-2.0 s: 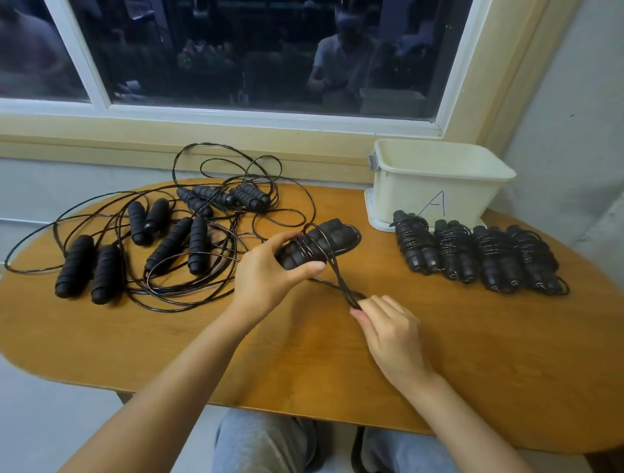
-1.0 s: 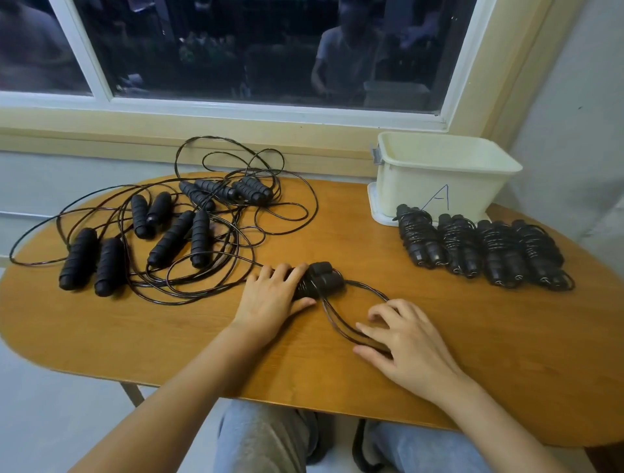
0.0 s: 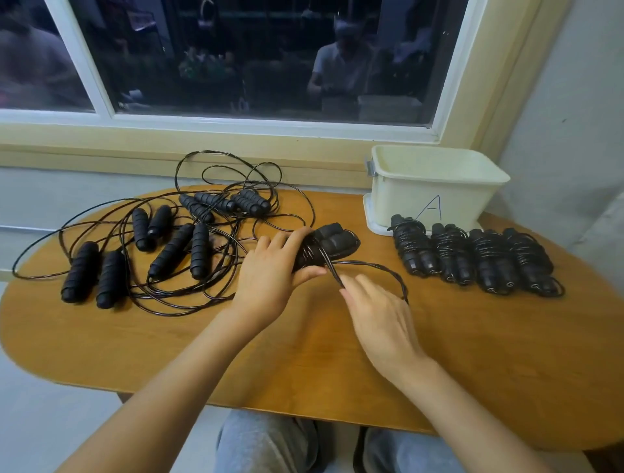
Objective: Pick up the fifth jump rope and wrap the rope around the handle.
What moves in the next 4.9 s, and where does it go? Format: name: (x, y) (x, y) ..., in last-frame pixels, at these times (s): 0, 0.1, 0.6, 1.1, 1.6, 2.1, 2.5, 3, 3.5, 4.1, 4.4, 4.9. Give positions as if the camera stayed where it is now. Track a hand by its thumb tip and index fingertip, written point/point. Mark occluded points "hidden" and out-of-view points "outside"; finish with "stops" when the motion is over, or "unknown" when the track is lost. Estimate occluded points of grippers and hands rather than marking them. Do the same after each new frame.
black jump rope with foam handles: (320, 246) (322, 250) (329, 262) (322, 289) (336, 253) (363, 244) (360, 241) (357, 252) (380, 245) (375, 277) (380, 276) (360, 235)
left hand: (330, 264)/(307, 229) (332, 264)/(312, 230) (322, 246)/(336, 260) (327, 263)/(332, 293) (304, 232)/(331, 253) (354, 282)/(353, 227) (349, 267)/(347, 232) (345, 279)/(342, 241) (344, 266)/(342, 265) (289, 272)/(278, 272) (306, 283)/(293, 265) (348, 240)/(356, 227)
right hand: (340, 288)/(339, 279) (346, 287)/(346, 280) (337, 271)/(346, 262) (331, 292)/(355, 220) (343, 262)/(353, 237) (365, 251)/(376, 231) (357, 252)/(365, 218) (342, 284)/(352, 232) (357, 275)/(364, 233) (369, 313)/(364, 268) (369, 307)/(370, 263) (346, 265)/(354, 223)

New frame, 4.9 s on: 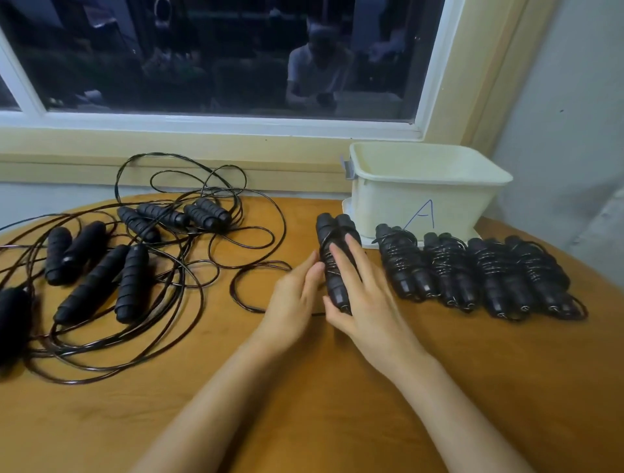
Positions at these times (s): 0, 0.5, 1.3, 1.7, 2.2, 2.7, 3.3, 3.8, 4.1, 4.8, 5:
black jump rope with foam handles: (338, 257) (326, 267) (326, 254) (322, 263) (332, 272) (344, 273) (329, 276) (323, 275) (326, 285) stops
left hand: (322, 264)/(332, 246) (322, 262)/(333, 267) (317, 266)/(323, 255) (322, 278)/(317, 255) (326, 285)/(315, 254) (335, 293)/(327, 257) (319, 279)/(306, 258) (315, 276)/(318, 264) (327, 278)/(317, 266) stops
right hand: (321, 300)/(330, 241) (317, 296)/(331, 252) (340, 282)/(344, 250) (349, 286)/(346, 250) (358, 290)/(352, 253) (318, 313)/(356, 255) (319, 302)/(341, 255) (333, 292)/(338, 255) (310, 305)/(343, 253) (337, 295)/(345, 247) (340, 293)/(333, 254)

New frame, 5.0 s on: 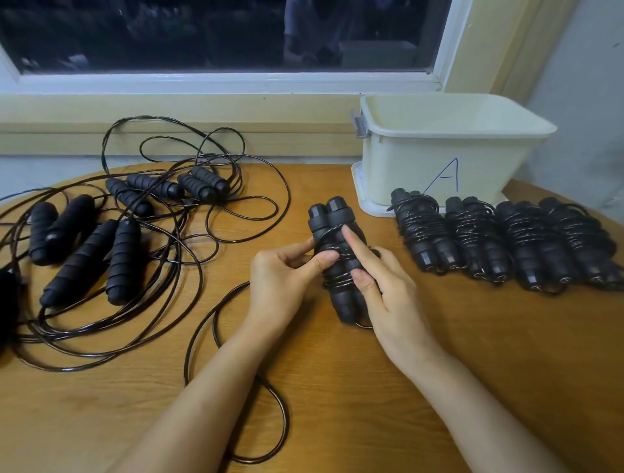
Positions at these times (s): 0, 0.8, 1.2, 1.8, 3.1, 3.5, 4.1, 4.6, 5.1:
black jump rope with foam handles: (341, 257) (352, 257) (349, 253) (357, 250) (345, 257) (350, 257) (348, 252) (359, 251) (354, 255)
left hand: (336, 256)/(326, 234) (342, 266)/(331, 238) (344, 260)/(326, 228) (331, 254)/(328, 238) (330, 258)/(319, 237) (323, 252)/(321, 236) (334, 255)/(321, 234) (343, 269)/(335, 240) (325, 251)/(321, 244)
right hand: (355, 268)/(346, 223) (321, 304)/(358, 214) (331, 290)/(366, 218) (339, 265)/(371, 220) (346, 262)/(363, 219) (365, 254)/(354, 230) (319, 291)/(368, 220) (345, 281)/(374, 225) (342, 274)/(359, 225)

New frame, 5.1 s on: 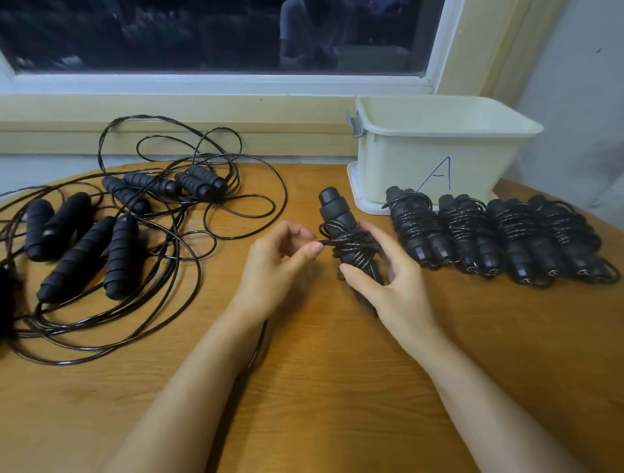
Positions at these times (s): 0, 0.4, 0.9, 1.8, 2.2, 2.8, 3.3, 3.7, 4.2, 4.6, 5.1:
black jump rope with foam handles: (351, 248) (343, 248) (346, 254) (340, 252) (355, 248) (347, 250) (340, 249) (347, 245) (342, 248) (336, 253) (341, 246)
left hand: (323, 245)/(318, 237) (321, 241)/(334, 239) (326, 248)/(328, 250) (331, 253)/(320, 248) (336, 270)/(346, 255) (327, 241)/(330, 230) (326, 244)/(329, 227) (339, 257)/(340, 226) (320, 240)/(321, 229) (316, 239)/(322, 238) (338, 251)/(344, 238)
right hand: (339, 267)/(356, 219) (347, 266)/(350, 229) (355, 259)/(358, 227) (341, 262)/(353, 219) (344, 283)/(374, 223) (329, 270)/(350, 221) (348, 255)/(351, 215) (363, 250)/(350, 219) (360, 246)/(353, 215) (358, 248)/(349, 218) (319, 290)/(349, 217)

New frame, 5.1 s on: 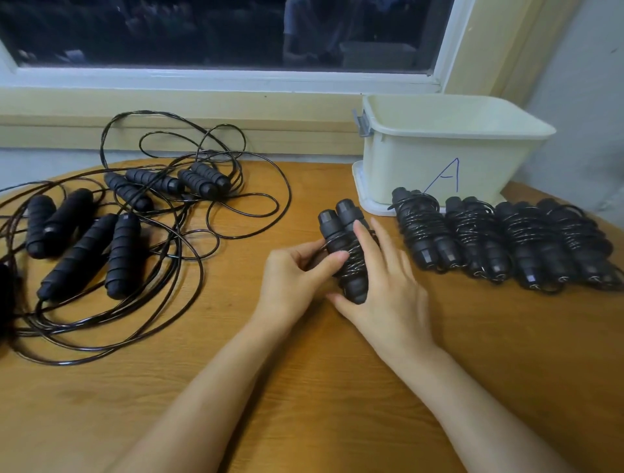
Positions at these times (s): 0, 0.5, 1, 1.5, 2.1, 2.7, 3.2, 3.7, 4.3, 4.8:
black jump rope with foam handles: (347, 249) (357, 247) (352, 251) (348, 249) (359, 245) (344, 256) (337, 256) (335, 249) (348, 245) (347, 248)
left hand: (344, 254)/(350, 240) (329, 243)/(338, 229) (322, 241)/(338, 244) (329, 242)/(339, 229) (318, 237)/(333, 235) (319, 223)/(336, 231) (318, 232)/(326, 229) (328, 229)/(334, 236) (335, 244)/(345, 233) (323, 238)/(338, 232)
right hand: (324, 293)/(355, 219) (337, 280)/(366, 222) (334, 282)/(345, 227) (325, 284)/(342, 224) (345, 268)/(358, 220) (336, 274)/(346, 223) (344, 266)/(343, 221) (367, 269)/(340, 221) (372, 253)/(362, 208) (339, 281)/(354, 218)

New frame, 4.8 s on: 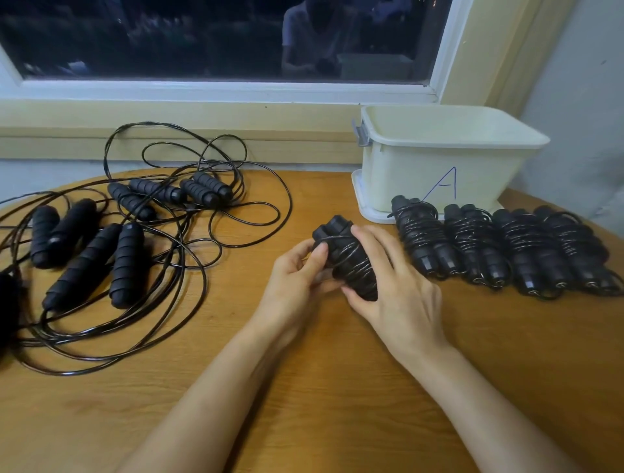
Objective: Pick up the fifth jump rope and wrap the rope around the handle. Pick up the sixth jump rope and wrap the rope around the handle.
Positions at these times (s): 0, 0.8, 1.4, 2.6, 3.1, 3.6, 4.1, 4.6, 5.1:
black jump rope with foam handles: (348, 257) (341, 264) (338, 275) (341, 274) (328, 277) (339, 276) (374, 225) (377, 226) (396, 227)
left hand: (325, 247)/(339, 240) (305, 235)/(321, 231) (303, 235)/(319, 242) (307, 231)/(324, 223) (292, 230)/(323, 242) (274, 229)/(291, 229) (278, 234)/(289, 233) (279, 237)/(289, 232) (322, 272)/(314, 238)
right hand: (340, 288)/(355, 226) (332, 297)/(338, 235) (337, 308)/(336, 242) (332, 310)/(339, 232) (327, 297)/(329, 244) (326, 305)/(353, 232) (354, 245)/(367, 205) (365, 244)/(377, 210) (384, 242)/(396, 209)

